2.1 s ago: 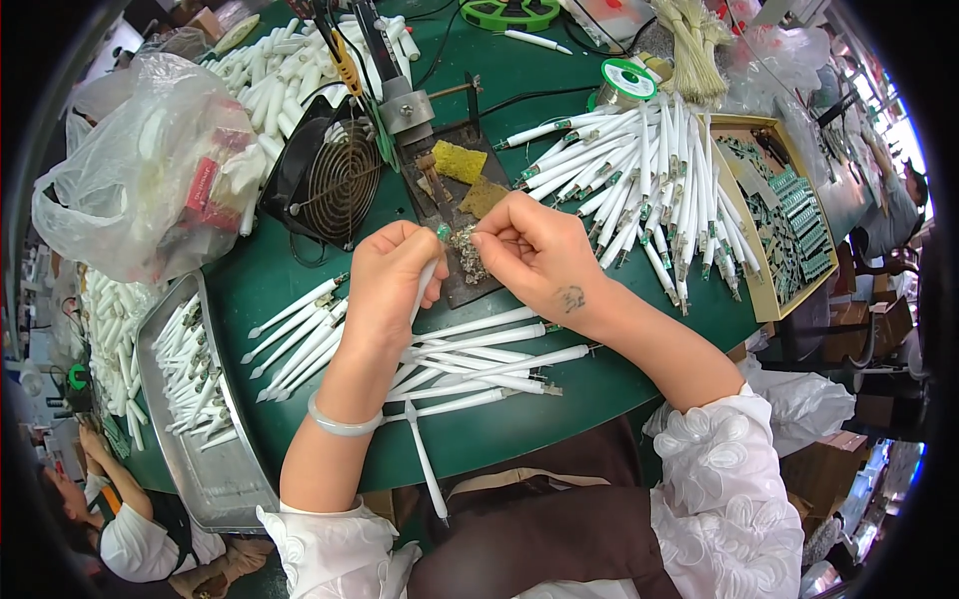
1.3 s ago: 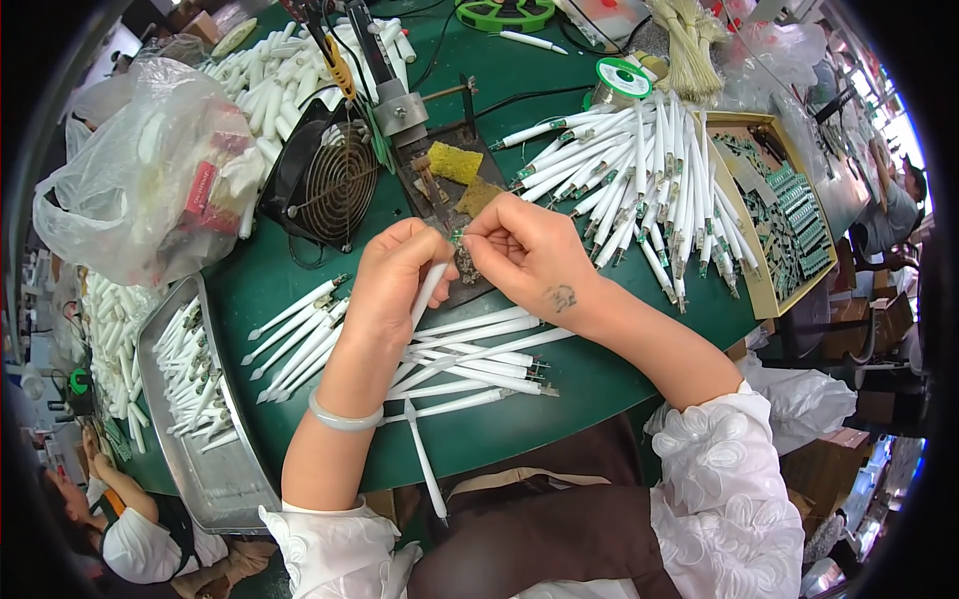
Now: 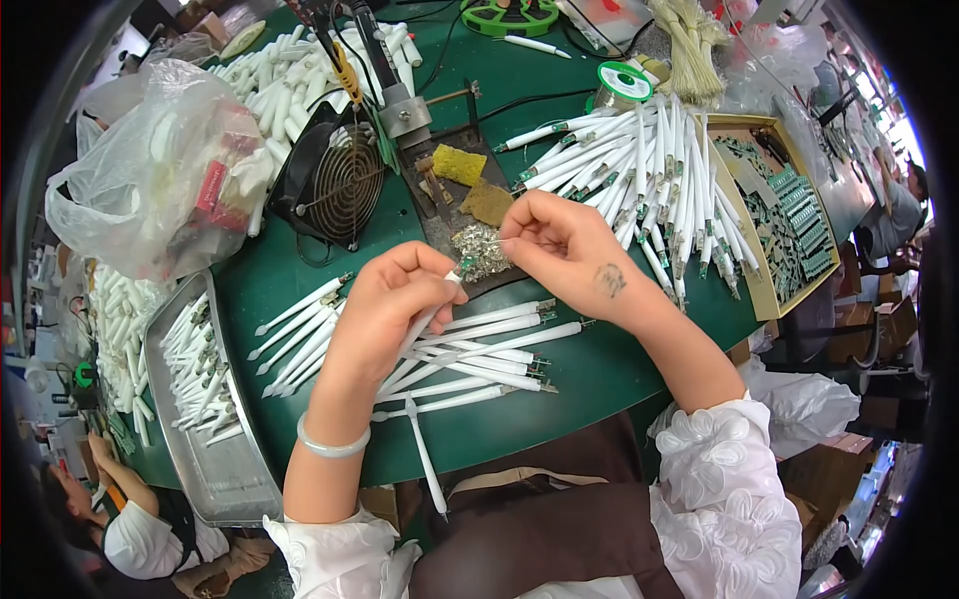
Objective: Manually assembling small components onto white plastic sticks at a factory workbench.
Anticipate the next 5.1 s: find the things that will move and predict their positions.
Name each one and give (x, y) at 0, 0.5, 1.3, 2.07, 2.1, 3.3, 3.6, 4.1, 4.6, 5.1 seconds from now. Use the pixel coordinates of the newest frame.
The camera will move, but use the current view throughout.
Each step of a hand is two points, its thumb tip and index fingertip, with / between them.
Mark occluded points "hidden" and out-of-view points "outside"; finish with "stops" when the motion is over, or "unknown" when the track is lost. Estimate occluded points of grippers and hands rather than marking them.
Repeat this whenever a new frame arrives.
white plastic stick with circuit board: (424, 317) (343, 341) (327, 357) (327, 357) (327, 357) hidden hidden hidden hidden hidden
white plastic stick with circuit board: (487, 317) (477, 318) (441, 302) (443, 311) (443, 311) (437, 313) (432, 306) (436, 299) (431, 288) (434, 285)
left hand: (449, 285)/(449, 277) (359, 331)/(359, 314) (470, 293)/(470, 284) (468, 288)/(467, 288) (467, 288)/(467, 288) (459, 277)/(446, 282) (452, 268)/(436, 272) (454, 260)/(436, 265) (450, 247)/(432, 252) (451, 242)/(435, 250)
right hand: (511, 249)/(517, 240) (568, 301)/(566, 283) (501, 269)/(496, 262) (493, 283)/(491, 277) (492, 283)/(490, 278) (476, 269)/(484, 265) (473, 260)/(481, 257) (473, 253)/(485, 251) (474, 246)/(487, 245) (474, 239)/(487, 242)

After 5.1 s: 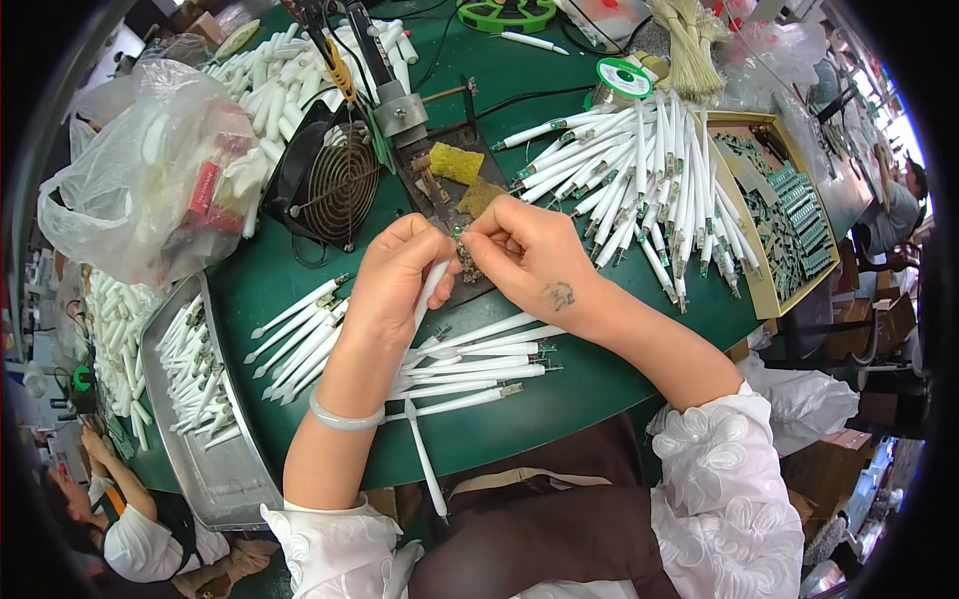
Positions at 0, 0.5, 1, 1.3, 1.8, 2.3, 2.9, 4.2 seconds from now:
white plastic stick with circuit board: (430, 286) (427, 285) (427, 284) (425, 284) (394, 315) hidden hidden hidden
white plastic stick with circuit board: (482, 331) (482, 331) (482, 331) (482, 331) (482, 331) (460, 317) (433, 320) (437, 312)
left hand: (447, 242)/(431, 250) (441, 245)/(429, 250) (440, 242)/(432, 246) (436, 241)/(429, 245) (403, 280)/(394, 288) (394, 320)/(391, 305) (466, 307)/(461, 300) (459, 293)/(458, 296)
right hand: (470, 240)/(483, 242) (472, 246)/(487, 248) (471, 241)/(484, 245) (474, 240)/(487, 244) (544, 290)/(551, 278) (541, 296)/(540, 288) (501, 291)/(496, 286) (487, 289)/(486, 269)

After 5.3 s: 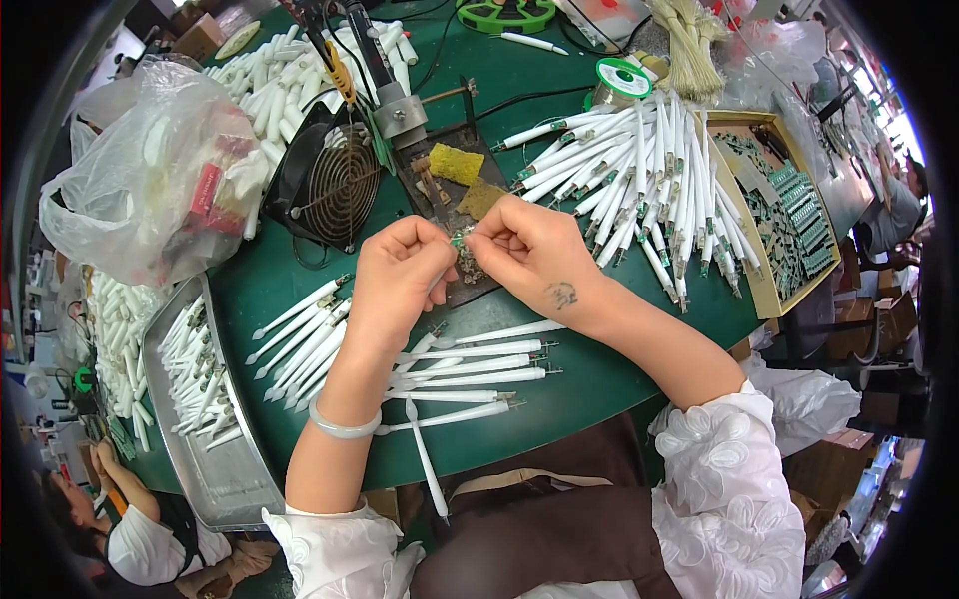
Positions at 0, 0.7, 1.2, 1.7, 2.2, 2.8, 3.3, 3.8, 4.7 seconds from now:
white plastic stick with circuit board: (435, 285) (424, 285) (425, 281) (413, 283) (338, 323) (341, 364) hidden hidden hidden
white plastic stick with circuit board: (427, 466) (427, 466) (427, 466) (427, 466) (427, 466) (416, 490) (463, 349) (447, 335) (445, 330)
left hand: (449, 251)/(449, 254) (440, 249)/(443, 252) (442, 242)/(442, 246) (426, 248)/(426, 249) (349, 316)/(345, 311) (413, 470)/(432, 459) (389, 370)/(388, 357) (467, 325)/(464, 310) (478, 304)/(474, 303)
right hand: (472, 246)/(486, 242) (475, 247)/(488, 245) (470, 242)/(479, 238) (491, 236)/(502, 240) (596, 328)/(589, 298) (582, 326)/(576, 297) (521, 323)/(524, 315) (496, 296)/(513, 319) (510, 300)/(506, 289)

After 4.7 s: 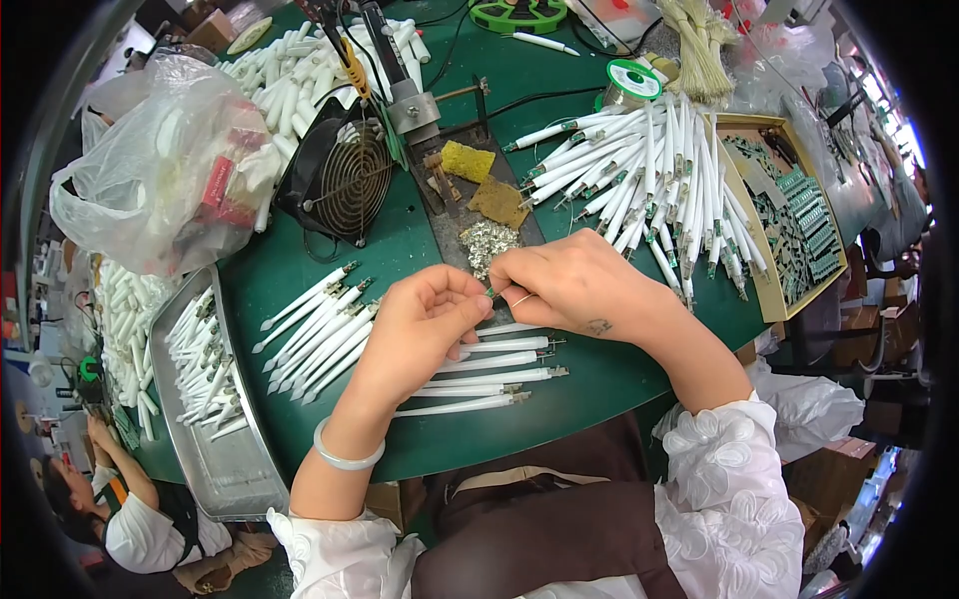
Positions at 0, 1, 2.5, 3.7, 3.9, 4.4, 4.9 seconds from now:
white plastic stick with circuit board: (454, 325) (453, 322) (441, 277) (441, 277) (433, 275) (435, 275) (420, 282)
left hand: (487, 300)/(484, 300) (482, 300)/(480, 300) (458, 241)/(456, 246) (461, 248)/(457, 248) (455, 243)/(451, 243) (455, 240)/(451, 241) (437, 255)/(433, 257)
right hand: (519, 297)/(515, 286) (510, 298)/(504, 280) (487, 244)/(500, 241) (483, 241)/(494, 237) (484, 237)/(496, 233) (479, 239)/(493, 235) (500, 247)/(511, 246)

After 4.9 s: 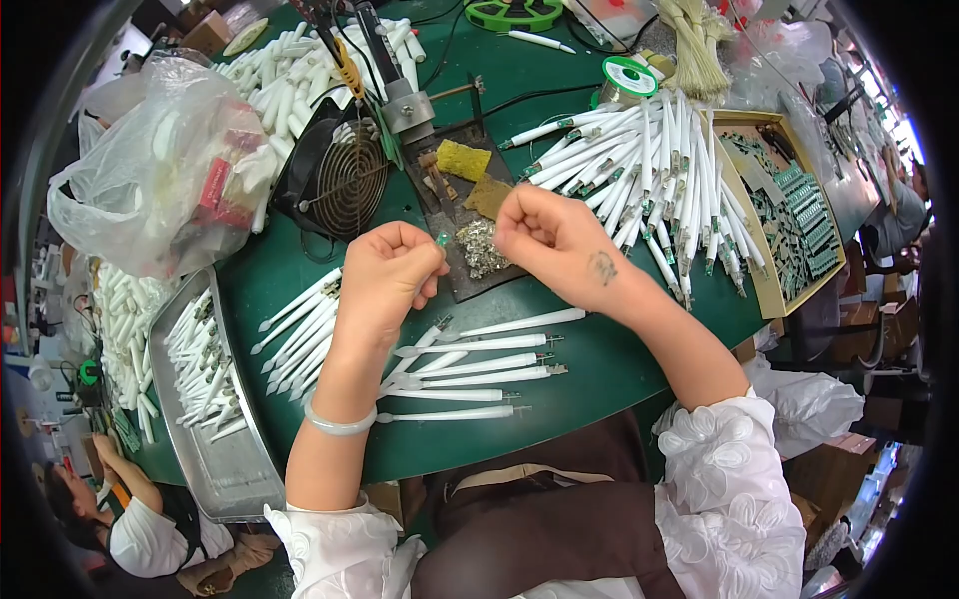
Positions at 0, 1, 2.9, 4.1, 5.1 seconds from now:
white plastic stick with circuit board: (418, 280) (337, 364) hidden hidden hidden
white plastic stick with circuit board: (520, 323) (464, 306) (444, 312) (440, 279) (435, 271)
left hand: (435, 253)/(431, 255) (486, 313)/(479, 296) (480, 284)/(478, 285) (456, 248)/(456, 256) (448, 236)/(447, 246)
right hand: (498, 244)/(509, 244) (527, 299)/(517, 277) (497, 283)/(500, 273) (487, 248)/(500, 246) (481, 244)/(489, 240)

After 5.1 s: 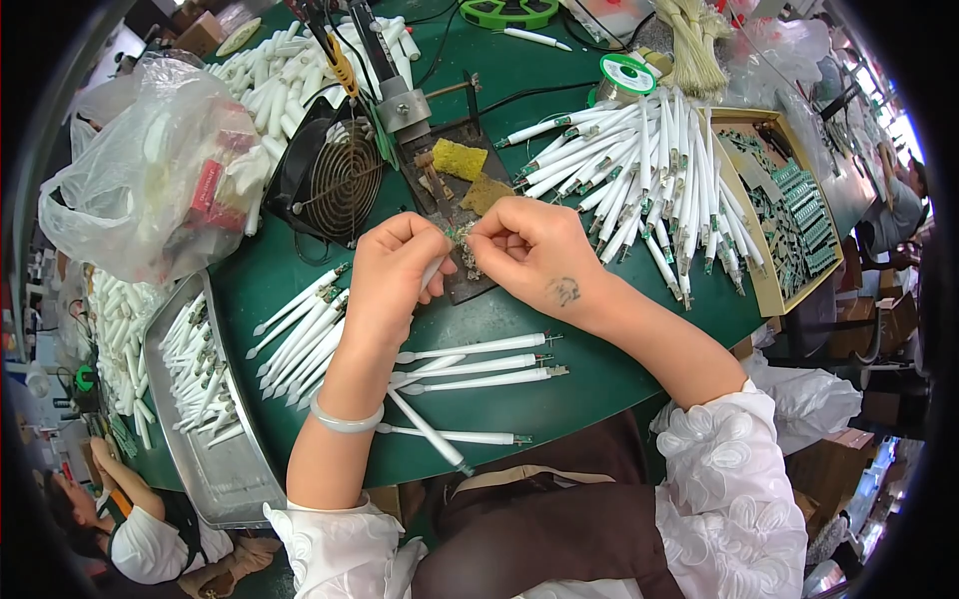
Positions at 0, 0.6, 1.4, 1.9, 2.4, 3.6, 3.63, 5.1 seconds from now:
white plastic stick with circuit board: (430, 274) (431, 272) (414, 290) (318, 317) (307, 327) hidden hidden hidden
white plastic stick with circuit board: (485, 346) (485, 346) (485, 346) (476, 348) (478, 346) (441, 302) (440, 303) (433, 281)
left hand: (443, 238)/(443, 248) (442, 232)/(442, 242) (436, 261)/(435, 265) (334, 301)/(331, 283) (402, 331)/(390, 322) (451, 291)/(459, 280) (451, 291)/(458, 280) (452, 248)/(454, 254)
right hand: (477, 246)/(485, 241) (480, 239)/(488, 240) (492, 244)/(501, 244) (551, 337)/(554, 310) (555, 329)/(554, 317) (497, 283)/(482, 275) (497, 283)/(481, 276) (491, 244)/(500, 237)

